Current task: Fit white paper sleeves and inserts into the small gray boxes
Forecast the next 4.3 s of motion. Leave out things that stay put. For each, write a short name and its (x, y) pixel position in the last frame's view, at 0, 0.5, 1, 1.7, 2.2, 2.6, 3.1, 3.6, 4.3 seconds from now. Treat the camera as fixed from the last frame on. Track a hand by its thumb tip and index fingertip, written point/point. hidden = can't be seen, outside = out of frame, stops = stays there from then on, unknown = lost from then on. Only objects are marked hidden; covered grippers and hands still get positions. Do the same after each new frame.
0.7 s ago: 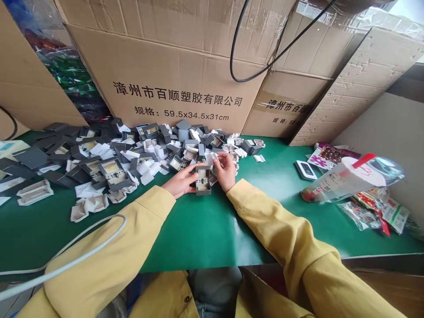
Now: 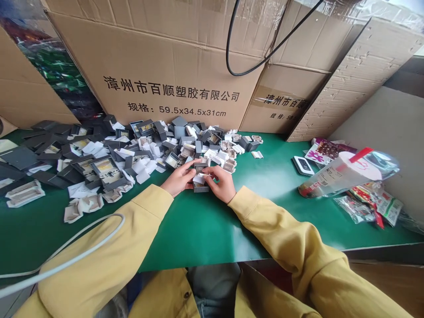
left hand: (199, 169)/(200, 160) (200, 170)/(202, 162) (199, 185)/(206, 164) (203, 186)/(206, 169) (202, 183)/(200, 164) stops
right hand: (206, 177)/(203, 175) (205, 178)/(201, 177) (203, 181)/(198, 181) (202, 181)/(197, 180) (208, 181)/(196, 182) (208, 181)/(196, 179) (209, 180)/(197, 175) (210, 181)/(197, 174) (206, 184)/(199, 185)

